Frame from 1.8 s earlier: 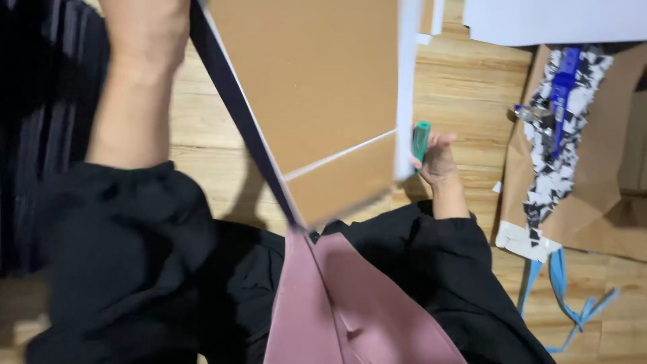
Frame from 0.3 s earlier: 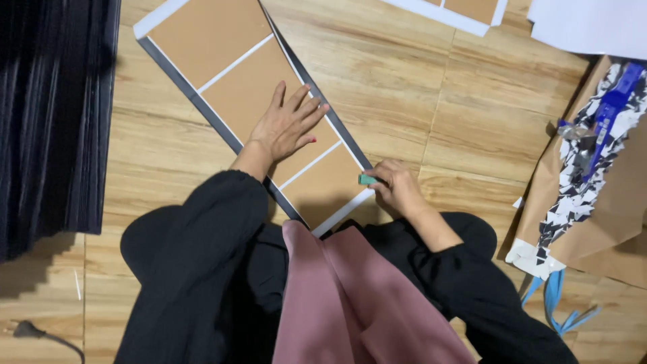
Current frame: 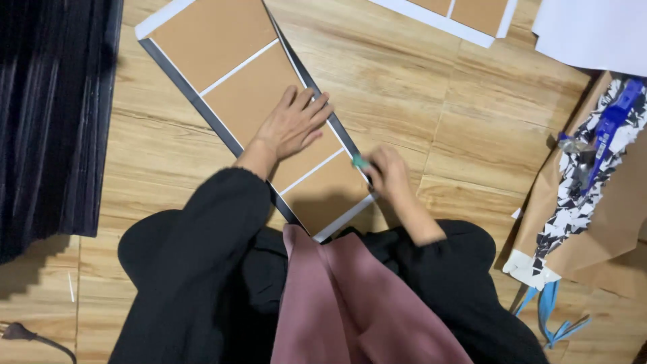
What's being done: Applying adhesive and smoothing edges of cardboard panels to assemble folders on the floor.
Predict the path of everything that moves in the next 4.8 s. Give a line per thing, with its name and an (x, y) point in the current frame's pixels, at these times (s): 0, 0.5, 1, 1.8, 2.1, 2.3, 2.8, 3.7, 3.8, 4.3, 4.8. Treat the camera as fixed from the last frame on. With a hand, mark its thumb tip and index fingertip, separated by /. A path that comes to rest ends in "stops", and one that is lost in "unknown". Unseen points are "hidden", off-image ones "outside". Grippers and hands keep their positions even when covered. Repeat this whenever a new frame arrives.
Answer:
green plastic smoothing tool: (361, 164) (307, 87) (297, 67) (257, 30) (250, 23) (249, 35) (289, 124) (401, 180) (388, 165) (388, 136) (370, 121)
black-edged cardboard folder panel: (263, 109) (260, 131) (258, 128) (258, 124) (258, 126) (262, 124) (256, 136) (257, 140) (259, 141) (252, 138) (249, 137)
left hand: (321, 136)/(332, 108) (288, 103)/(301, 80) (265, 76)/(273, 50) (241, 49)/(244, 21) (234, 46)/(232, 11) (234, 41)/outside (239, 55)/(215, 3) (306, 134)/(304, 83) (303, 138)/(317, 82) (343, 172)/(375, 137) (356, 170)/(368, 139)
right hand: (361, 170)/(364, 161) (309, 95)/(313, 86) (304, 83)/(312, 82) (269, 44)/(269, 37) (263, 43)/(264, 38) (253, 43)/(254, 29) (296, 124)/(299, 127) (373, 184)/(389, 188) (369, 172)/(383, 165) (388, 141)/(389, 130) (369, 124)/(372, 116)

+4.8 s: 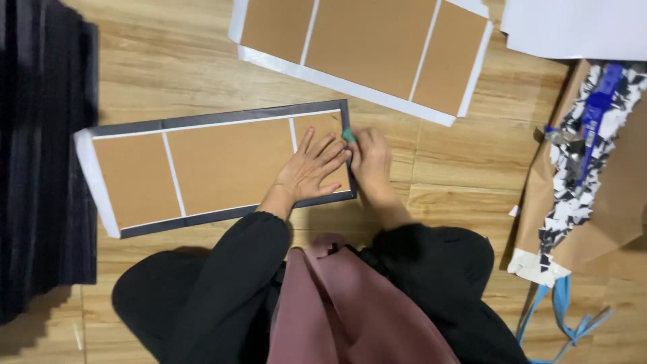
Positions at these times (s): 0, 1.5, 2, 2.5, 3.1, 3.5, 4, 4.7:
green plastic smoothing tool: (349, 135) (409, 207) (431, 214) (382, 171) (353, 205) (364, 125) (356, 141) (359, 215)
black-edged cardboard folder panel: (231, 168) (226, 168) (355, 137) (270, 174) (254, 181) (248, 185) (248, 188) (242, 186)
left hand: (341, 186)/(349, 154) (341, 176)/(337, 166) (113, 161)/(21, 91) (216, 185)/(185, 124) (360, 177)/(364, 157) (348, 190)/(363, 165) (350, 189)/(359, 168) (343, 177)/(348, 147)
right hand: (349, 139)/(350, 130) (412, 202)/(407, 191) (498, 182)/(445, 180) (365, 183)/(381, 168) (354, 206)/(366, 179) (371, 130)/(373, 121) (361, 143)/(361, 137) (363, 219)/(363, 213)

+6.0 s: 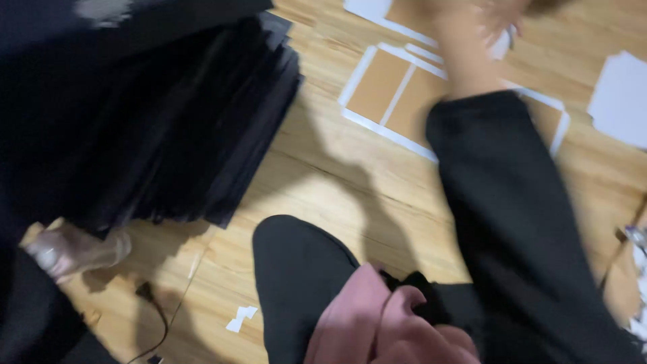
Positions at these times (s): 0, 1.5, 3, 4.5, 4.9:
green plastic smoothing tool: hidden (434, 201) (422, 202) (377, 142) (370, 163)
black-edged cardboard folder panel: (430, 106) (362, 183) (358, 190) (350, 188) (349, 187)
left hand: (317, 129)/(303, 117) (383, 194)/(418, 166) (394, 191)/(400, 164) (356, 154)/(357, 129) (348, 149)/(353, 131)
right hand: (358, 38)/outside (428, 218)/(440, 200) (431, 203)/(424, 195) (377, 145)/(378, 138) (373, 162)/(371, 158)

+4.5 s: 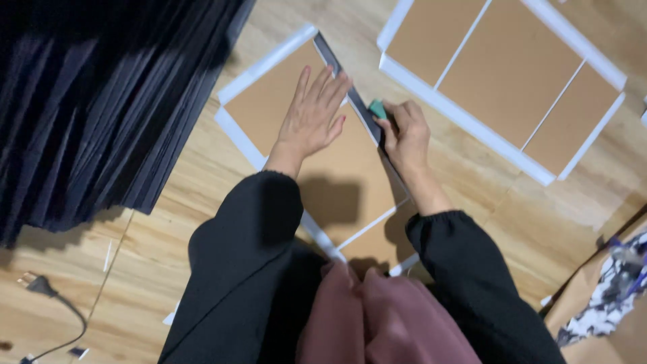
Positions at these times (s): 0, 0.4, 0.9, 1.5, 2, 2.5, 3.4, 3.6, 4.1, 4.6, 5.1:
green plastic smoothing tool: (378, 109) (363, 141) (350, 48) (331, 91) (394, 201) (452, 260) (532, 249) (467, 207) (431, 199) (431, 242) (426, 191)
black-edged cardboard folder panel: (329, 167) (327, 165) (323, 164) (321, 162) (339, 177) (341, 176) (497, 194) (369, 161) (350, 165) (341, 164) (340, 168)
left hand: (344, 118)/(351, 81) (334, 110)/(345, 81) (330, 108)/(336, 74) (334, 107)/(329, 68) (338, 111)/(352, 82) (373, 206)/(402, 161) (492, 127)/(463, 113) (343, 146)/(315, 143) (367, 184)/(325, 158) (370, 191)/(408, 159) (378, 205)/(403, 169)
right hand: (376, 115)/(381, 103) (368, 141)/(366, 133) (349, 67)/(352, 59) (339, 101)/(340, 88) (395, 196)/(399, 192) (456, 264)/(457, 255) (529, 248)/(504, 211) (442, 221)/(464, 195) (411, 222)/(441, 201) (423, 246)/(434, 216) (429, 196)/(428, 187)

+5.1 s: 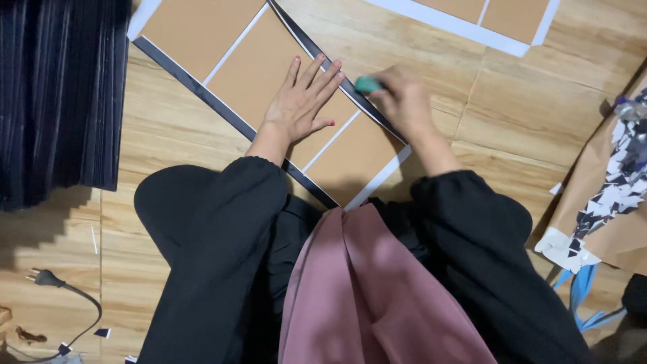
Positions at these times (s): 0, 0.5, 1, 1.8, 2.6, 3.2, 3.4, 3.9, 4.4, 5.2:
green plastic smoothing tool: (368, 86) (391, 148) (370, 137) (332, 85) outside outside (247, 20) (374, 158) (419, 157) (411, 109)
black-edged cardboard folder panel: (275, 89) (273, 85) (270, 90) (269, 97) (268, 93) (269, 91) (260, 91) (280, 102) (262, 121) (269, 88)
left hand: (333, 123)/(345, 74) (327, 105)/(340, 73) (324, 104)/(331, 75) (276, 50)/(284, 31) (247, 31)/outside (225, 9)/outside (231, 20)/outside (318, 122)/(338, 69) (285, 134)/(303, 75) (326, 114)/(376, 54)
right hand: (372, 90)/(369, 81) (411, 156)/(396, 146) (378, 136)/(373, 123) (338, 81)/(337, 74) (279, 3)/outside outside (276, 29)/(273, 30) (379, 162)/(378, 155) (404, 154)/(411, 154) (392, 118)/(414, 105)

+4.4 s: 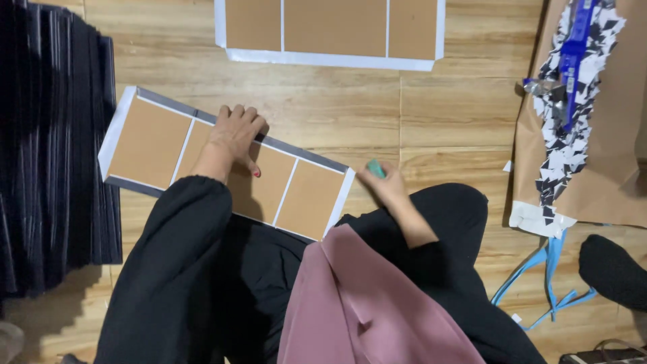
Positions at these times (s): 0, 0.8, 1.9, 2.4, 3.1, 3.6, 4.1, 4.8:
green plastic smoothing tool: (376, 169) (357, 132) (329, 100) (337, 144) (330, 103) (407, 159) (433, 134) (350, 141)
black-edged cardboard folder panel: (235, 172) (237, 145) (233, 149) (233, 148) (233, 150) (232, 154) (242, 149) (260, 142)
left hand: (257, 178)/(260, 129) (284, 153)/(308, 98) (331, 166)/(335, 123) (330, 167)/(332, 110) (326, 175)/(317, 98) (348, 124)/(348, 124) unknown
right hand: (362, 170)/(369, 169) (343, 144)/(359, 128) (334, 104)/(333, 95) (338, 148)/(340, 143) (335, 110)/(337, 109) (406, 150)/(404, 141) (464, 106)/(424, 116) (352, 149)/(362, 126)

